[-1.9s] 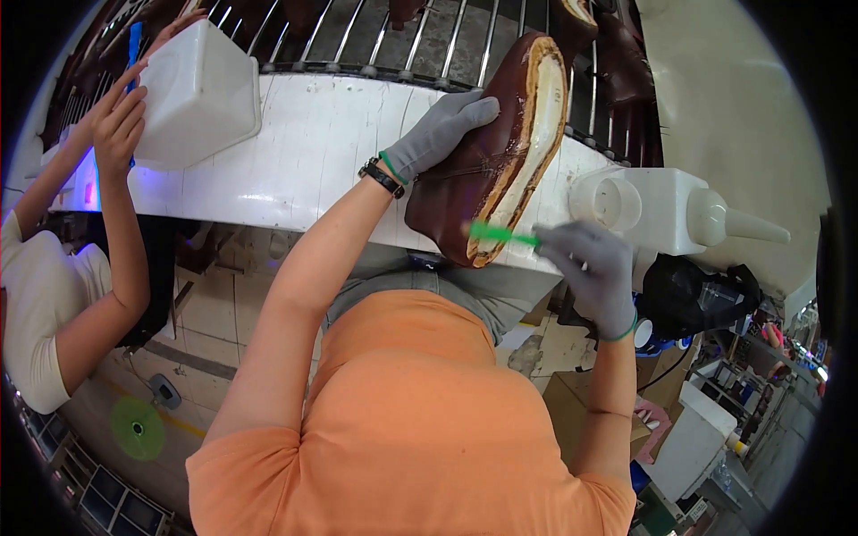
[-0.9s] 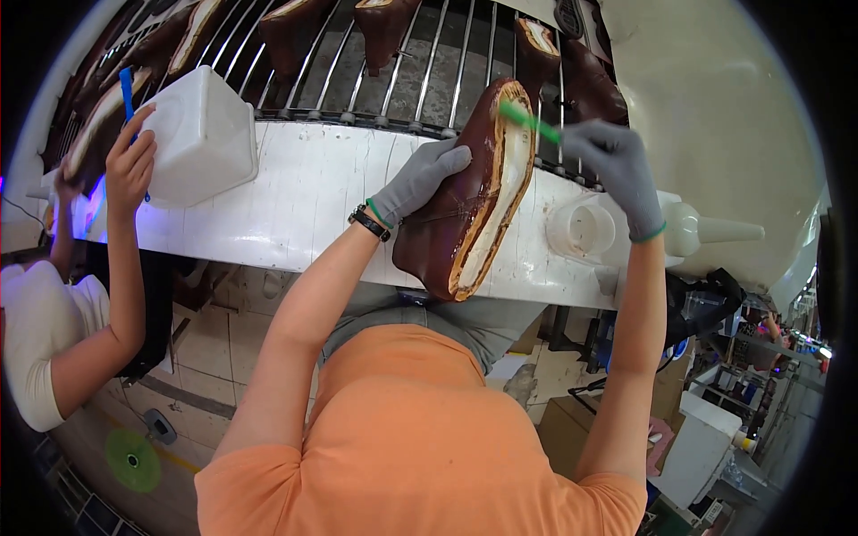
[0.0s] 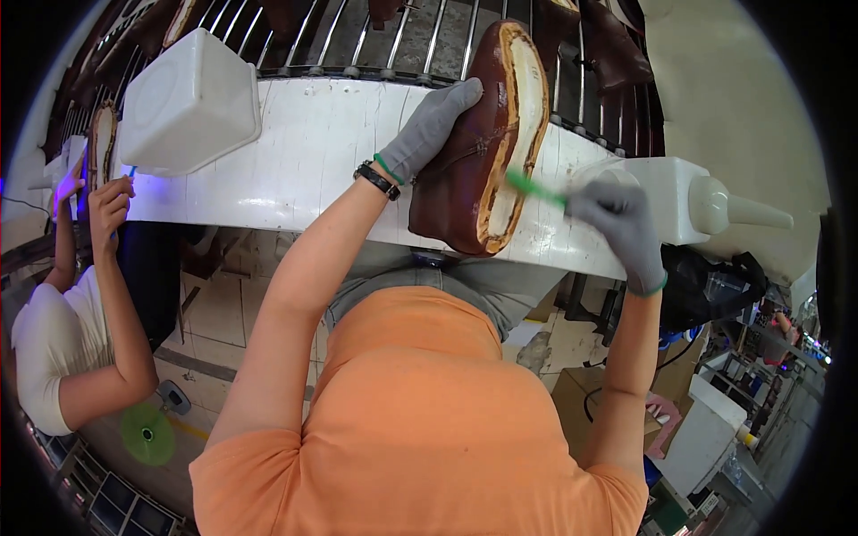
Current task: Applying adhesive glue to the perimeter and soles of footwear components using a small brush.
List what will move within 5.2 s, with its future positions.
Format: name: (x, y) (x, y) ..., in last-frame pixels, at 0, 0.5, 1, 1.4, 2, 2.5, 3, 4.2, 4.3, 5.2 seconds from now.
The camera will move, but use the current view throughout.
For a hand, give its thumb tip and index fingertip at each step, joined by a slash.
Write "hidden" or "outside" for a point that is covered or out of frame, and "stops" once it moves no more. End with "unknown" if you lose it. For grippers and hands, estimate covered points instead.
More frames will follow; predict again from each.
green brush: (539, 190) (528, 193) (532, 249) (536, 244) (508, 197) (625, 192) (616, 211) (602, 224) (594, 225) (600, 231)
brown leather ankle boot: (485, 147) (478, 182) (478, 212) (468, 253) (465, 270) (421, 138) outside outside stops
left hand: (476, 83)/(491, 101) (472, 106)/(486, 132) (486, 133)/(503, 161) (518, 185)/(535, 205) (532, 273)/(530, 239) (413, 105)/(446, 110) outside (528, 53)/(516, 17) (559, 50)/(552, 31) (590, 18)/(581, 8)
right hand: (570, 205)/(563, 197) (565, 206)/(563, 199) (571, 247)/(565, 231) (574, 233)/(561, 213) (552, 204)/(543, 174) (633, 222)/(627, 224) (617, 244)/(622, 233) (601, 252)/(603, 241) (592, 252)/(597, 241) (603, 259)/(609, 250)

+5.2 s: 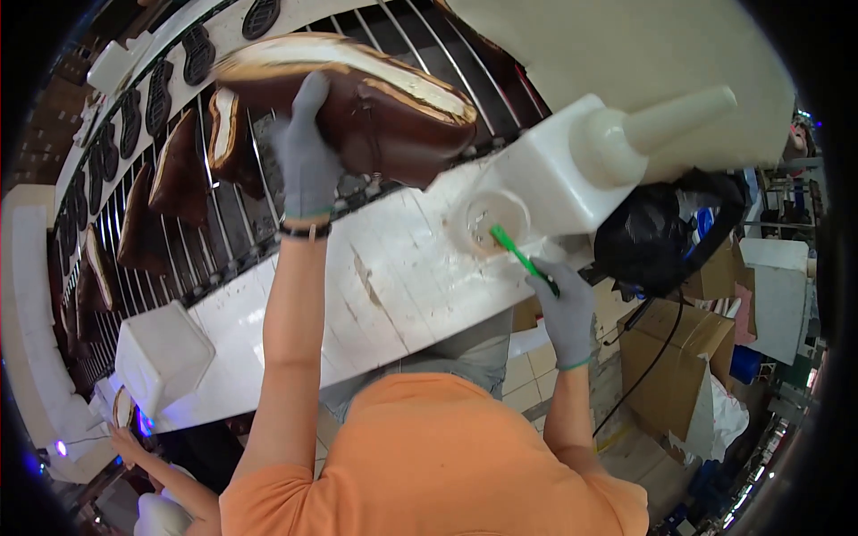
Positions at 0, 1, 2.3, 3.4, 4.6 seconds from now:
green brush: (516, 252) (507, 229) (380, 366) (378, 230) (389, 445)
brown leather ankle boot: (362, 107) (301, 338) (378, 314) (364, 326) (357, 331)
left hand: (316, 89)/(315, 73) (341, 339)/(305, 325) (374, 320)/(337, 314) (362, 338)/(328, 339) (359, 330)/(310, 332)
right hand: (533, 279)/(537, 264) (523, 251)/(534, 244) (406, 369)/(394, 354) (410, 246)/(408, 239) (420, 420)/(403, 413)

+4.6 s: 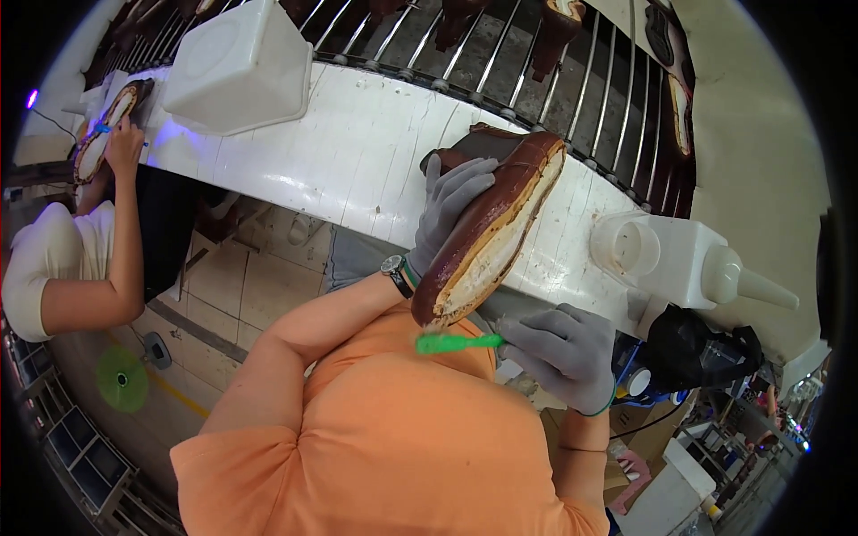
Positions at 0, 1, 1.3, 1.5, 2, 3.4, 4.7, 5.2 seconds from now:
green brush: (460, 343) (564, 278) (612, 176) (610, 135) (590, 152) (635, 286) (556, 250) (535, 182)
brown leather ankle boot: (489, 221) (517, 227) (541, 180) (543, 161) (549, 147) (593, 198) (476, 261) (483, 265)
left hand: (502, 222)/(485, 180) (518, 276)/(564, 200) (503, 240)/(550, 190) (498, 197)/(535, 179) (523, 180)/(545, 159) (366, 268)/(427, 189) (480, 204)/(485, 224) (488, 209)/(492, 222)
right hand: (519, 337)/(519, 318) (592, 305)/(608, 285) (646, 218)/(668, 196) (658, 179)/(666, 153) (644, 185)/(652, 177) (626, 318)/(637, 307) (576, 278)/(575, 261) (558, 203)/(560, 202)

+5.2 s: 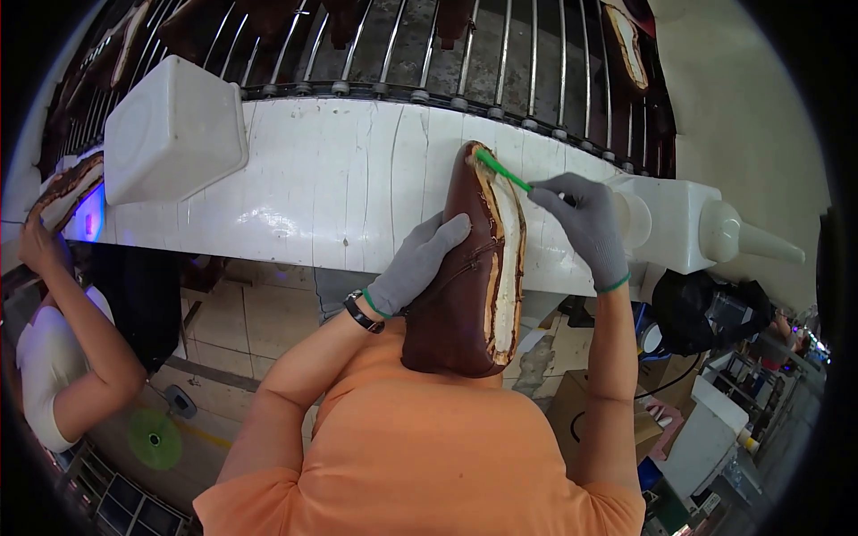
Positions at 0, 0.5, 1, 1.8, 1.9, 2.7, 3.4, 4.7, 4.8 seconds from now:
green brush: (507, 174) (521, 184) (508, 165) (520, 325) (522, 329) (523, 303) (544, 349) (534, 304) (511, 261)
brown leather ankle boot: (469, 271) (474, 272) (473, 273) (472, 276) (472, 277) (469, 274) (481, 295) (460, 336) (462, 335)
right hand: (535, 193)/(537, 189) (549, 190)/(544, 187) (540, 177)/(536, 172) (559, 305)/(555, 290) (559, 314)/(554, 298) (561, 303)/(552, 286) (583, 331)/(567, 303) (570, 288)/(555, 261) (563, 265)/(550, 238)

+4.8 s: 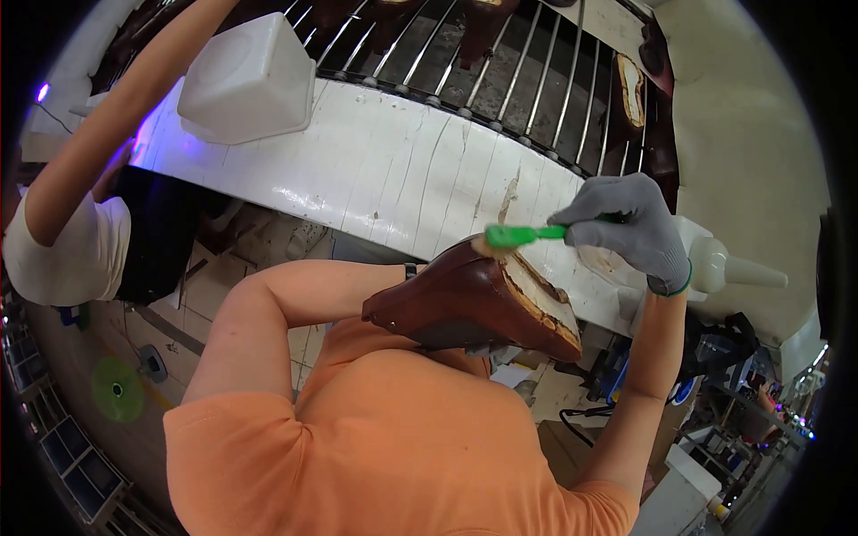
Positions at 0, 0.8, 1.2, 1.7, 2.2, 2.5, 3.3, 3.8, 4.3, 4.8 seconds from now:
green brush: (526, 234) (571, 274) (555, 241) (548, 228) (558, 209) (560, 282) (543, 215) (568, 240) (511, 178) (544, 119)
brown leather ankle boot: (472, 301) (485, 285) (482, 251) (485, 240) (493, 202) (484, 202) (475, 184) (489, 180) (485, 177) (490, 170)
left hand: (544, 355)/(560, 305) (563, 324)/(574, 296) (544, 263)/(554, 235) (512, 176)/(527, 194) (491, 125)/(506, 152) (487, 133)/(494, 157) (474, 185)/(471, 122) (418, 244)/(460, 161) (413, 244)/(455, 152) (422, 243)/(451, 143)
right hand: (567, 243)/(559, 220) (599, 271)/(589, 250) (596, 248)/(590, 220) (598, 243)/(592, 218) (605, 238)/(601, 216) (600, 274)/(596, 255) (550, 245)/(539, 242) (556, 256)/(540, 246) (523, 203)/(522, 195) (550, 143)/(545, 144)

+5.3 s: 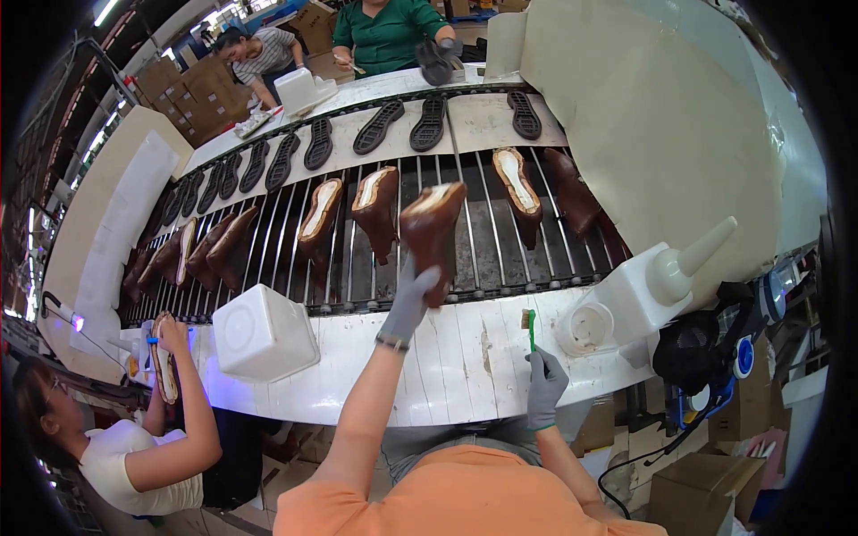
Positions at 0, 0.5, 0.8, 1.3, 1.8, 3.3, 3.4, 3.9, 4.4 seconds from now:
green brush: (531, 332) (517, 328) (492, 281) (444, 284) (445, 285) (463, 285) (464, 284) (498, 233) (527, 170)
brown leather ankle boot: (432, 234) (439, 202) stops
left hand: (435, 271)/(433, 251) (452, 276)/(442, 261) (482, 298)/(479, 277) (527, 334)/(525, 310) (533, 335)/(531, 306) (534, 337)/(534, 304) (534, 336)/(534, 304) (533, 333)/(533, 306) (531, 329)/(530, 302)
right hand: (536, 357)/(533, 352) (524, 351)/(526, 339) (481, 309)/(478, 294) (440, 300)/(435, 315) (442, 301)/(433, 311) (447, 316)/(436, 313) (447, 315)/(436, 312) (474, 247)/(467, 238) (478, 192)/(461, 170)

